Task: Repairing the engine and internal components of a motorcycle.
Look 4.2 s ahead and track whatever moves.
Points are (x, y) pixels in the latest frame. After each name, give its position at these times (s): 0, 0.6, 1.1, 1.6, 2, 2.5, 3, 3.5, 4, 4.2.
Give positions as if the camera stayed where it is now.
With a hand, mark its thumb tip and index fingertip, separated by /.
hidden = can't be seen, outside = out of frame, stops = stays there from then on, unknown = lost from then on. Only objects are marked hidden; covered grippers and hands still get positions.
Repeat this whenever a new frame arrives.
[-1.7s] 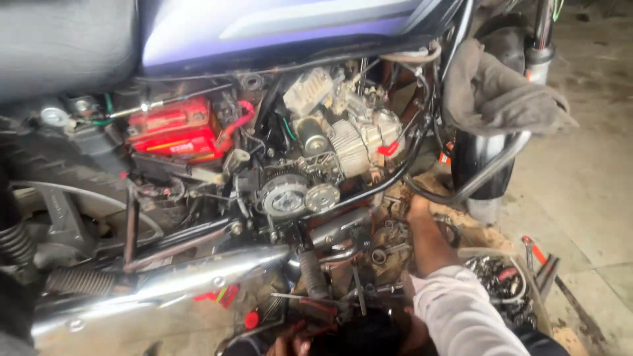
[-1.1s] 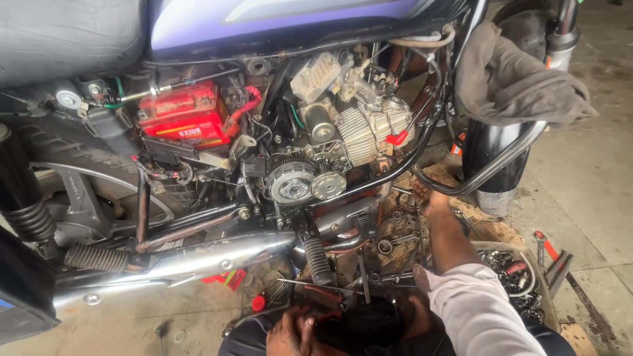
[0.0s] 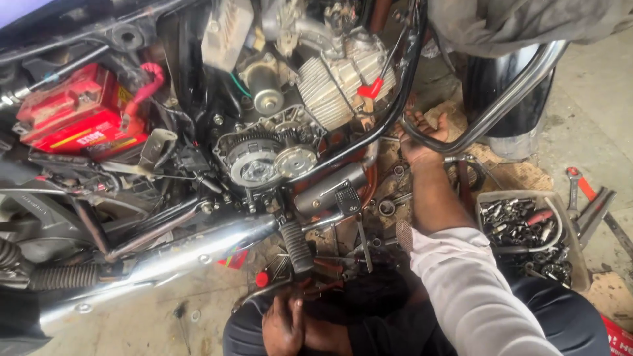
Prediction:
ratchet wrench with grey grip and extension bar: hidden hidden (428, 138) (414, 173) (440, 157) (457, 162) (367, 277) (324, 245) (309, 123) (309, 123)
left hand: (298, 302)/(287, 290) (298, 300)/(287, 289) (298, 301)/(286, 290) (303, 297)/(289, 285) (309, 299)/(298, 284) (315, 296)/(302, 282) (383, 326)/(331, 259) (295, 202)/(292, 173) (238, 140)/(248, 125) (236, 147)/(241, 131)
right hand: (445, 113)/(419, 113) (429, 130)/(400, 126) (453, 138)/(431, 141) (434, 173)/(435, 162) (438, 173)/(436, 163) (445, 176)/(450, 174) (387, 249)/(376, 239) (314, 274)/(283, 217) (278, 175)/(258, 151) (279, 174)/(263, 157)

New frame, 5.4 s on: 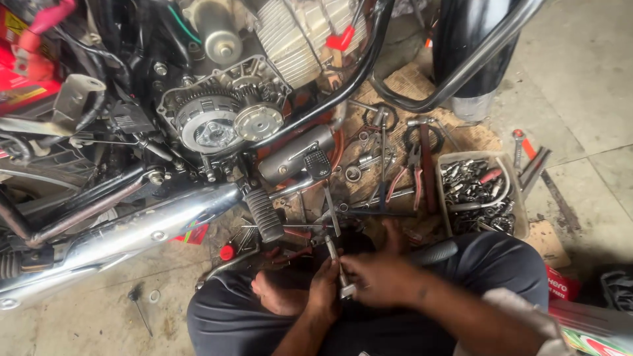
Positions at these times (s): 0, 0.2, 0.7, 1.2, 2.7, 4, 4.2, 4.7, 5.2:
ratchet wrench with grey grip and extension bar: (396, 271) (378, 287) (331, 262) hidden (326, 299) (240, 84) (217, 63) (213, 79) (212, 70)
long chrome socket: (368, 160) (368, 160) (367, 171) (325, 254) (331, 287) (143, 66) (139, 68) (139, 76) (148, 78)
right hand: (358, 287)/(346, 252) (377, 192)/(370, 189) (363, 173)/(362, 163) (310, 273)/(304, 266) (241, 326)/(237, 311) (197, 171)/(185, 118) (184, 168)/(157, 109) (188, 180)/(170, 121) (184, 175)/(169, 116)

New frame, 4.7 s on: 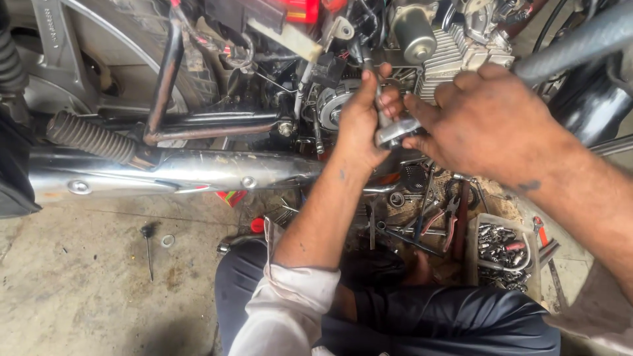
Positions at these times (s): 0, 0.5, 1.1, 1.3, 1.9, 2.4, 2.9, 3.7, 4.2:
ratchet wrench with grey grip and extension bar: (485, 91) (481, 84) (434, 143) (435, 142) (482, 95) (422, 152) (421, 144) (481, 92) (454, 140)
left hand: (366, 74)/(391, 72) (367, 73)/(389, 73) (371, 67)/(388, 70) (373, 66)/(388, 69) (372, 67)/(388, 68) (380, 68)/(385, 74) (376, 65)/(379, 73) stops
right hand: (418, 155)/(425, 105) (413, 149)/(422, 101) (402, 150)/(414, 134) (401, 150)/(423, 128) (417, 137)/(440, 118) (390, 167)/(420, 142) (400, 155)/(413, 142) (433, 128)/(436, 122) (425, 148)/(428, 139)

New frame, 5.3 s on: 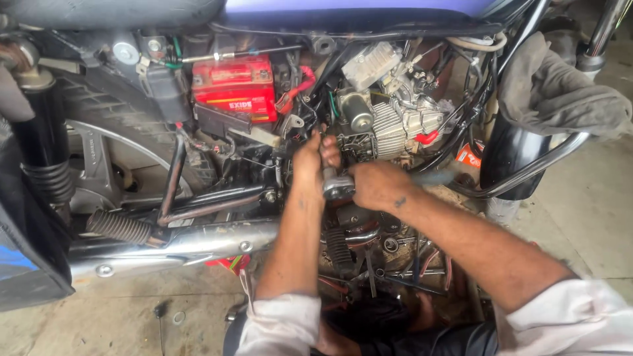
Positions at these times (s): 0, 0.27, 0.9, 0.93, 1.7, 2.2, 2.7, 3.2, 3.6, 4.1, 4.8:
ratchet wrench with grey grip and extension bar: (386, 182) (394, 154) (388, 150) (388, 168) (391, 137) (390, 142) (380, 183) (361, 193) (391, 155) (391, 172) (393, 165)
right hand: (359, 192)/(361, 189) (363, 169)/(360, 164) (354, 179)/(356, 168) (351, 191)/(358, 175) (359, 171)/(359, 166) (362, 176)/(356, 165) (352, 195)/(353, 183) (341, 205)/(344, 190) (361, 179)/(360, 173) (353, 192)/(350, 180) (363, 188)/(363, 181)

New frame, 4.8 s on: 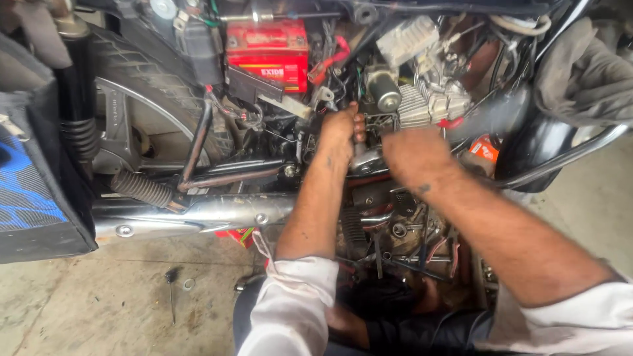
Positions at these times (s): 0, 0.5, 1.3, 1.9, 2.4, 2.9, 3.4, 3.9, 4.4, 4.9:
ratchet wrench with grey grip and extension bar: (425, 140) (424, 114) (427, 129) (424, 99) (428, 106) (429, 110) (422, 145) (409, 172) (413, 172) (415, 172)
right hand: (393, 160)/(394, 153) (394, 148)/(395, 141) (396, 154)/(392, 138) (392, 137)/(387, 128) (393, 143)/(390, 127) (393, 144)/(389, 132) (393, 155)/(389, 142) (389, 165)/(389, 144) (391, 170)/(391, 149) (393, 174)/(389, 152)

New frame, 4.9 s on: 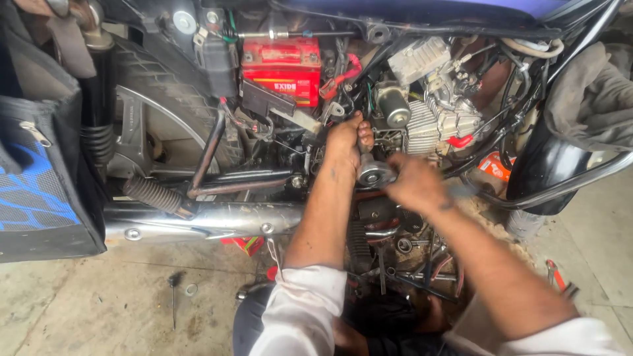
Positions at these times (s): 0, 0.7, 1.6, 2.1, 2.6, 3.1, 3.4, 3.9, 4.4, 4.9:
ratchet wrench with grey grip and extension bar: (415, 182) (419, 195) (406, 204) (437, 167) (440, 187) (439, 197) (430, 201) (413, 208) (434, 197) (436, 190)
long chrome socket: hidden (356, 144) (358, 142) (363, 139) (366, 140) (361, 135) (362, 140) (363, 143) (367, 129) (360, 135)
left hand: (359, 115)/(360, 117) (381, 172)/(366, 168) (379, 180)/(371, 173) (357, 166)/(363, 157) (368, 187)/(372, 174) (371, 171)/(375, 174) (391, 179)/(386, 188) (395, 183)/(394, 187) (398, 170)/(390, 179) (371, 172)/(374, 178)
right hand: (393, 183)/(390, 162) (439, 212)/(447, 202) (412, 230)/(420, 210) (467, 186)/(476, 166) (465, 206)/(479, 193) (472, 228)/(468, 211) (459, 233)/(446, 213) (418, 240)/(419, 226) (454, 224)/(450, 205) (463, 216)/(460, 201)

